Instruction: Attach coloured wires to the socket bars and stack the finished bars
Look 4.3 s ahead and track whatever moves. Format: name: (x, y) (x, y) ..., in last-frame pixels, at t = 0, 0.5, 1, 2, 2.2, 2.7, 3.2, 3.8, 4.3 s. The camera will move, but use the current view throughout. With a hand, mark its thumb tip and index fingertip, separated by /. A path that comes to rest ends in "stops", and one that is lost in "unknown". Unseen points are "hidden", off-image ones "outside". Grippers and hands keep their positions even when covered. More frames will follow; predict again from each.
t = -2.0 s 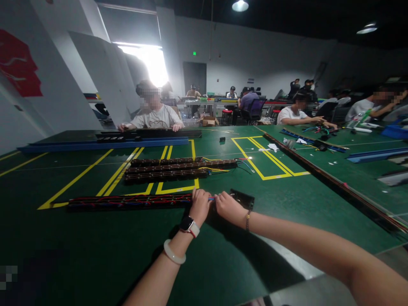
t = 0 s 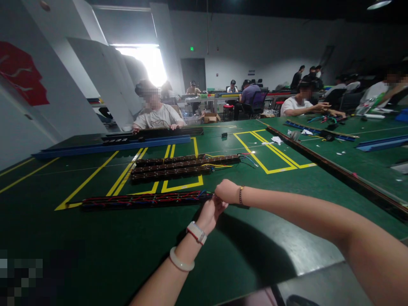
left hand: (217, 194)/(221, 197) (218, 192)/(221, 197) (221, 195)/(224, 199) (219, 199)/(220, 203) (220, 198)/(220, 201) (220, 200)/(220, 203) (215, 201)/(218, 200) (217, 200)/(219, 206) (210, 200)/(208, 211)
right hand: (220, 198)/(223, 199) (223, 204)/(224, 203) (225, 200)/(227, 202) (220, 190)/(221, 188) (221, 208)/(219, 200) (223, 192)/(224, 195) (184, 193)/(185, 195) (219, 194)/(213, 190) (220, 198)/(214, 193)

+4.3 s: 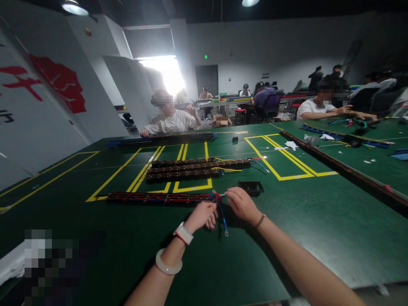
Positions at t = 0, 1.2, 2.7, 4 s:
black socket bar with red and blue wires and a wired-on end cap: (163, 199) (163, 200) (185, 185) (211, 198)
bunch of black socket bars with yellow wires: (188, 170) (188, 170) (192, 167) (227, 181)
left hand: (218, 202)/(216, 214) (193, 205)/(195, 192) (185, 189)/(182, 172) (210, 202)/(213, 181)
right hand: (228, 202)/(222, 196) (223, 204)/(222, 199) (191, 169)/(195, 163) (223, 181)/(231, 177)

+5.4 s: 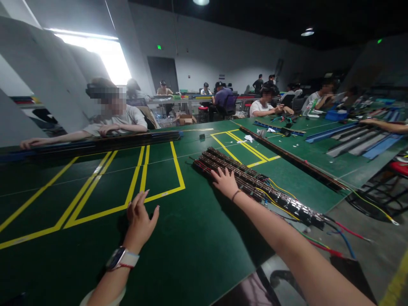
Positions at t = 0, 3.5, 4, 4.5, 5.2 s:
black socket bar with red and blue wires and a wired-on end cap: (239, 190) (262, 178) (240, 185) (215, 194) (198, 206)
bunch of black socket bars with yellow wires: (254, 181) (264, 162) stops
left hand: (159, 208)/(148, 191) (264, 185)/(267, 177) (248, 192)/(244, 182) (223, 203)/(220, 193) (204, 213)/(203, 201)

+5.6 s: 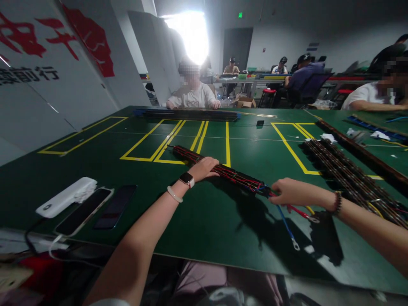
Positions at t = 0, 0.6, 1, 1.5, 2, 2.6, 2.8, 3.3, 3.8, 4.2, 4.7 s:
black socket bar with red and blue wires and a wired-on end cap: (218, 170) (176, 165) stops
left hand: (219, 176)/(220, 165) (183, 169)/(183, 163) (216, 179)/(215, 181) (232, 179)/(236, 183) (237, 179)/(240, 180) (232, 180)/(234, 185) (232, 182)/(232, 188) (234, 183)/(235, 190) stops
right hand: (269, 199)/(280, 203) (223, 179)/(228, 179) (232, 170)/(239, 176) (235, 184)/(238, 180) (235, 188)/(236, 178) (237, 174)/(234, 174) (231, 170)/(230, 173) (232, 170)/(230, 171) (238, 191)/(232, 186) (218, 165)/(221, 169) (231, 172)/(229, 173)

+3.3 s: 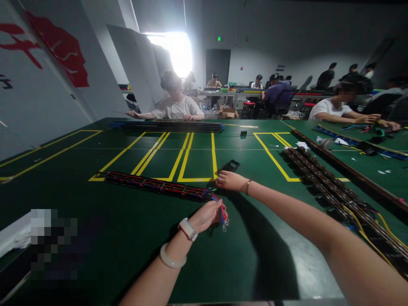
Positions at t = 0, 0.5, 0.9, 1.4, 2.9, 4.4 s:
right hand: (220, 184)/(218, 186) (228, 208)/(220, 203) (205, 182)/(208, 185) (219, 188)/(216, 189) (222, 193)/(220, 178) (232, 202)/(229, 196)

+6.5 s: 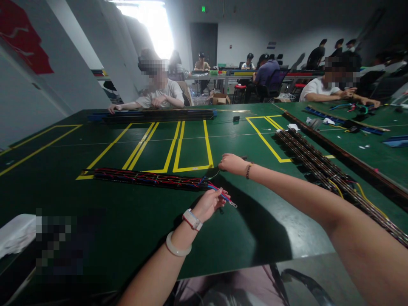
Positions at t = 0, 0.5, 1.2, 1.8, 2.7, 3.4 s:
left hand: (223, 190)/(226, 192) (222, 190)/(226, 192) (220, 187)/(224, 189) (223, 189)/(224, 188) (220, 188)/(221, 193) (217, 183)/(214, 194)
right hand: (224, 168)/(224, 171) (215, 166)/(214, 168) (231, 197)/(222, 190) (194, 163)/(198, 166) (227, 174)/(224, 177) (226, 170)/(221, 168)

